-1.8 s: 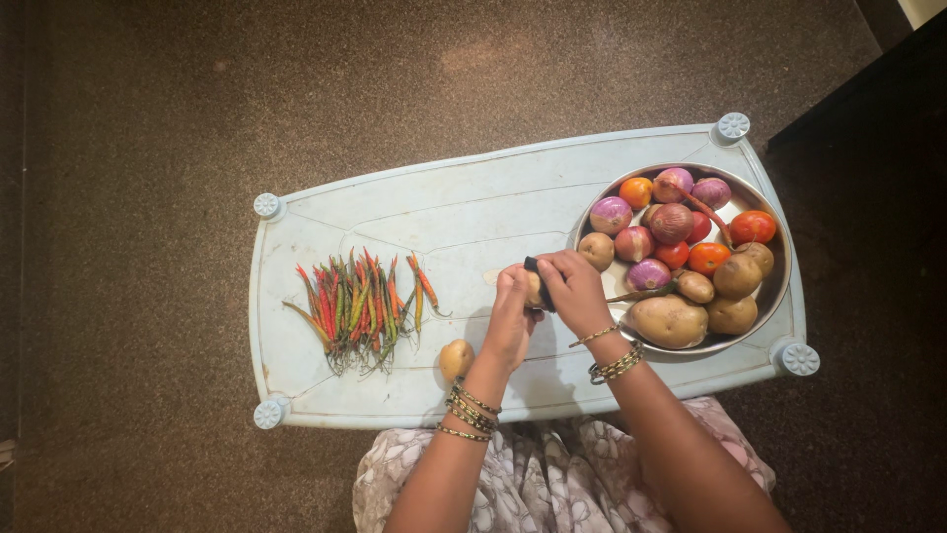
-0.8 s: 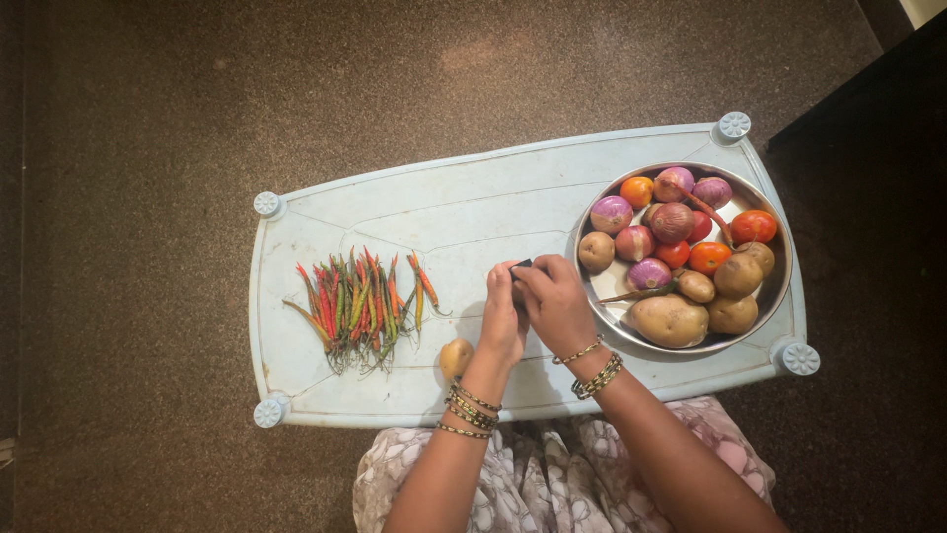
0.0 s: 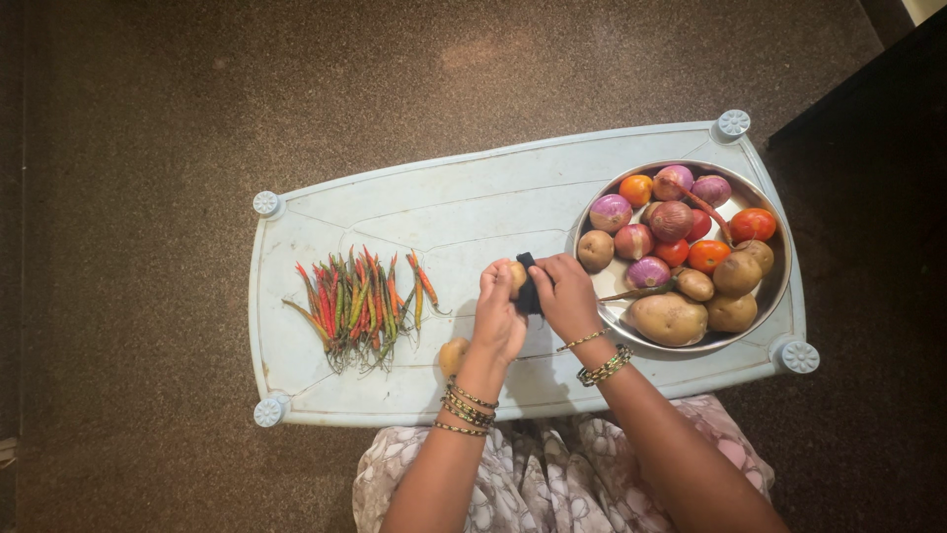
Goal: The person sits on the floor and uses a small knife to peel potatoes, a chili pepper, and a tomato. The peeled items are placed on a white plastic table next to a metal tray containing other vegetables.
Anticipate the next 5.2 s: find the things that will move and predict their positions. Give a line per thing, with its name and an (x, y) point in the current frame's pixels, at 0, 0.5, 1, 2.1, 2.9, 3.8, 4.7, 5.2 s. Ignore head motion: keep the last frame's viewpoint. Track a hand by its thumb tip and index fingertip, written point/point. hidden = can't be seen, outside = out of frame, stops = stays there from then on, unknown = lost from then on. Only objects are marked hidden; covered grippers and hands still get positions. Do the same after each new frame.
small potato: (512, 277) (521, 280) (531, 284) (522, 283) hidden (507, 270) (508, 277) (516, 282)
black cloth: (527, 284) (510, 287) (542, 267) (541, 286) (523, 291) (512, 288) (522, 291) (534, 285)
left hand: (500, 267)/(508, 262) (485, 268)/(492, 260) (523, 274)/(531, 264) (506, 271)/(516, 262) (496, 269)/(519, 264) (492, 268)/(505, 256) (499, 271)/(506, 263) (499, 272)/(513, 263)
right hand: (533, 269)/(535, 267) (517, 292)/(515, 278) (550, 264)/(549, 259) (545, 269)/(537, 262) (524, 276)/(522, 269) (517, 295)/(511, 279) (528, 279)/(527, 270) (544, 273)/(538, 264)

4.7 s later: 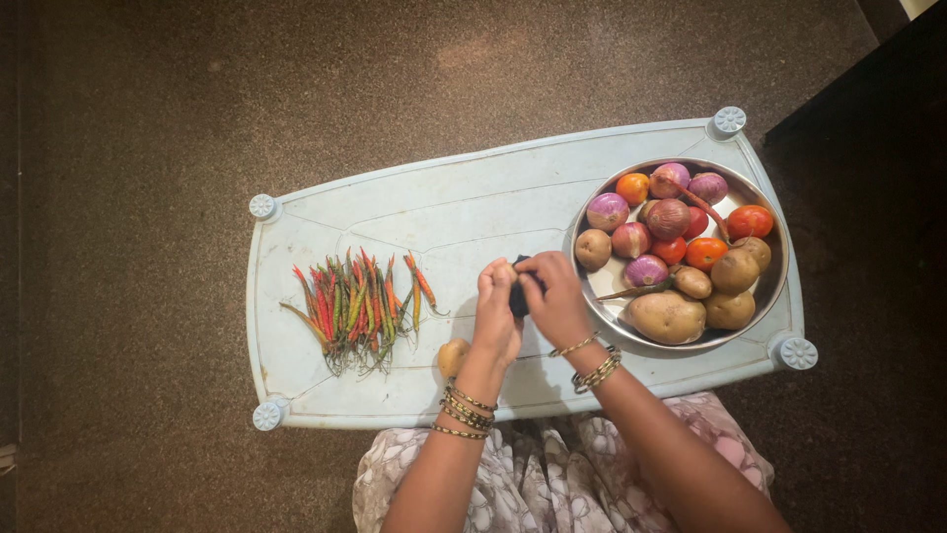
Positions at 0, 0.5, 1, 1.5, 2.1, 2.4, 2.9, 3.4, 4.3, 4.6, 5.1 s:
small potato: (506, 275) (514, 281) (505, 277) (530, 288) (496, 274) (504, 275) (517, 276) hidden hidden (520, 284) (514, 291)
black cloth: (519, 290) (531, 284) (520, 269) (538, 273) (500, 284) (520, 294) (526, 296) (547, 287) (551, 273) (553, 268) (522, 282)
left hand: (497, 270)/(504, 262) (496, 271)/(510, 262) (484, 265)/(503, 254) (516, 276)/(529, 267) (470, 266)/(495, 259) (494, 272)/(523, 268) (502, 268)/(502, 269) (523, 263)/(542, 264) (485, 264)/(509, 260) (499, 271)/(512, 264) (495, 276)/(513, 268)
right hand: (525, 278)/(524, 268) (542, 272)/(535, 263) (529, 281)/(521, 273) (543, 267)/(532, 260) (502, 308)/(497, 296) (525, 283)/(515, 276) (541, 275)/(537, 269) (552, 262)/(543, 260) (511, 300)/(497, 277) (549, 269)/(545, 255) (522, 284)/(522, 274)

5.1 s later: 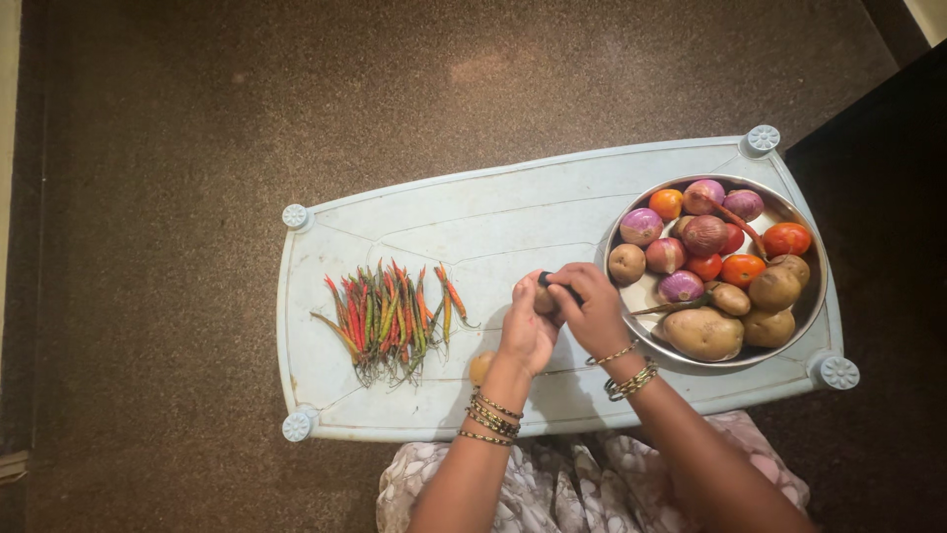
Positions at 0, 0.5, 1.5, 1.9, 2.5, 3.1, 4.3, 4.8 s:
small potato: (542, 296) (536, 279) (555, 284) (530, 277) (564, 291) (534, 276) (535, 277) (549, 293)
black cloth: (553, 287) (537, 290) (573, 285) (540, 287) (570, 275) (536, 287) (544, 294) (559, 287)
left hand: (523, 281)/(541, 273) (507, 270)/(534, 264) (550, 277)/(552, 266) (515, 269)/(528, 267) (557, 281)/(558, 277) (513, 267)/(527, 256) (519, 270)/(526, 260) (527, 270)/(548, 270)
right hand: (554, 290)/(554, 279) (544, 314)/(534, 303) (573, 266)/(564, 264) (541, 306)/(541, 295) (578, 270)/(568, 263) (541, 312)/(535, 301) (547, 292)/(552, 282) (560, 280)/(555, 271)

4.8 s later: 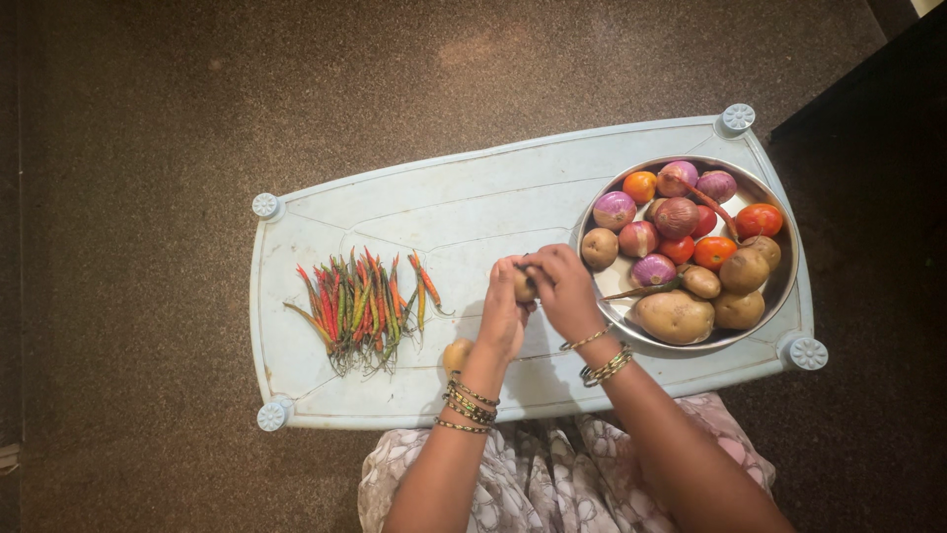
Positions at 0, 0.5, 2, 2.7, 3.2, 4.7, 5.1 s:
small potato: (522, 284) (521, 284) hidden (520, 275) (514, 277) hidden (442, 363)
black cloth: (531, 278) (535, 287) (512, 282) (529, 285) (528, 287) (542, 289) (609, 244)
left hand: (499, 261)/(522, 261) (508, 267)/(515, 260) (489, 261)/(519, 263) (498, 262)/(506, 266) (497, 266)/(509, 258) (428, 342)/(418, 329) (551, 314)/(537, 300)
right hand: (532, 271)/(527, 262) (532, 272)/(530, 262) (516, 297)/(508, 282) (538, 263)/(537, 262) (537, 276)/(533, 264) (540, 275)/(532, 263) (621, 233)/(624, 214)

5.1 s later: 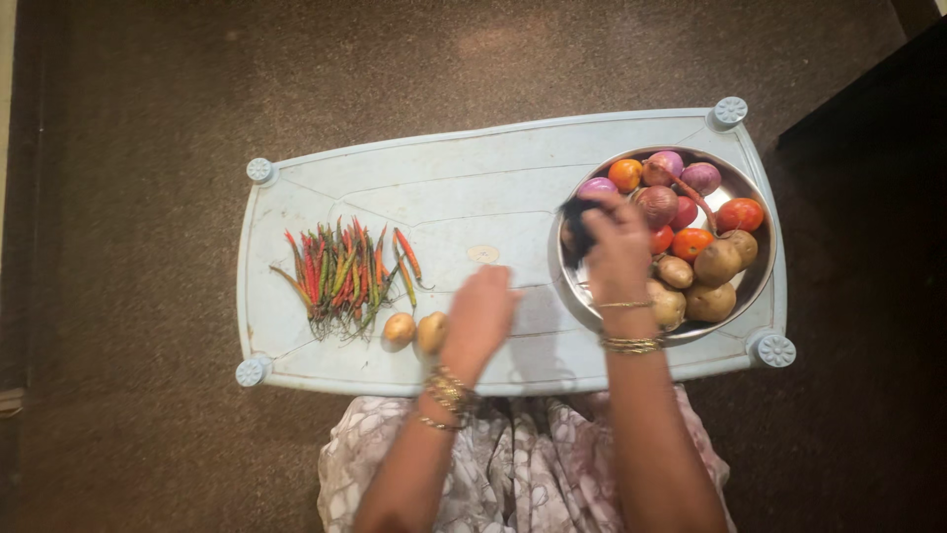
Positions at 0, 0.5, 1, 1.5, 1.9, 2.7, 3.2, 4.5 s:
black cloth: (577, 227) (813, 220) (833, 220) (818, 220) (791, 224) (547, 310) (529, 261) (534, 279)
red chili pepper: (695, 197) (695, 197) (695, 197) hidden hidden (512, 261) (535, 224) (527, 245)
left hand: (520, 293)/(508, 278) (641, 265)/(639, 253) (679, 231)/(679, 226) (710, 217)/(700, 221) (715, 235)/(706, 234) (539, 305)/(548, 293) (525, 286)/(536, 271) (522, 281)/(527, 283)
right hand: (589, 215)/(593, 198) (844, 215)/(870, 197) (863, 221)/(892, 204) (851, 222)/(877, 204) (825, 222)/(847, 203) (539, 249)/(514, 267) (537, 241)/(532, 225) (533, 244)/(526, 242)

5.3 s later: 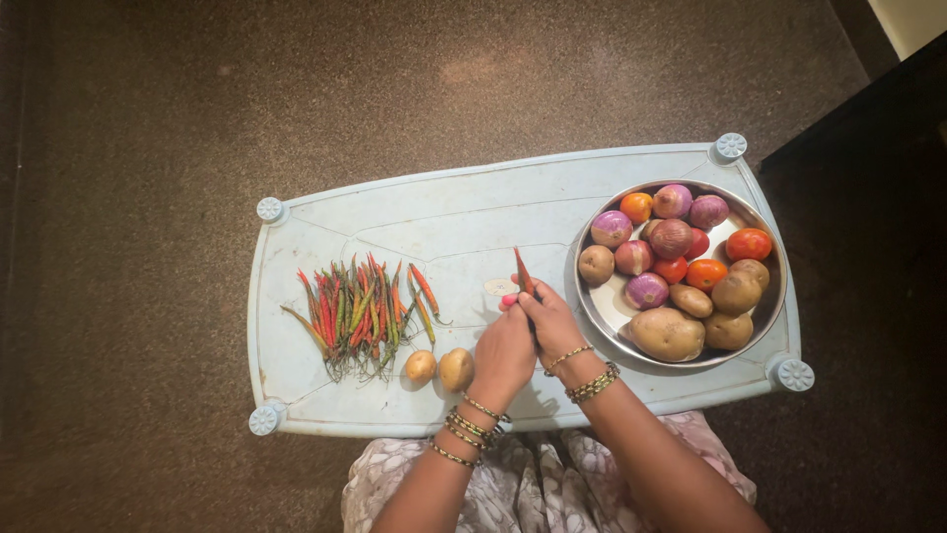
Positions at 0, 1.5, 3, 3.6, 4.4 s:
black cloth: hidden (562, 306) (555, 308) (536, 314) (570, 299)
green chili pepper: (521, 277) hidden hidden (520, 274) (554, 304)
red chili pepper: (524, 272) (550, 303) hidden (528, 264) (563, 301)
left hand: (530, 327)/(522, 319) (542, 310)/(547, 331) (556, 330)/(543, 336) (527, 309)/(517, 313) (554, 326)/(540, 331)
right hand: (522, 295)/(512, 282) (554, 263)/(546, 265) (555, 268)/(546, 264) (529, 274)/(517, 277) (577, 251)/(566, 254)

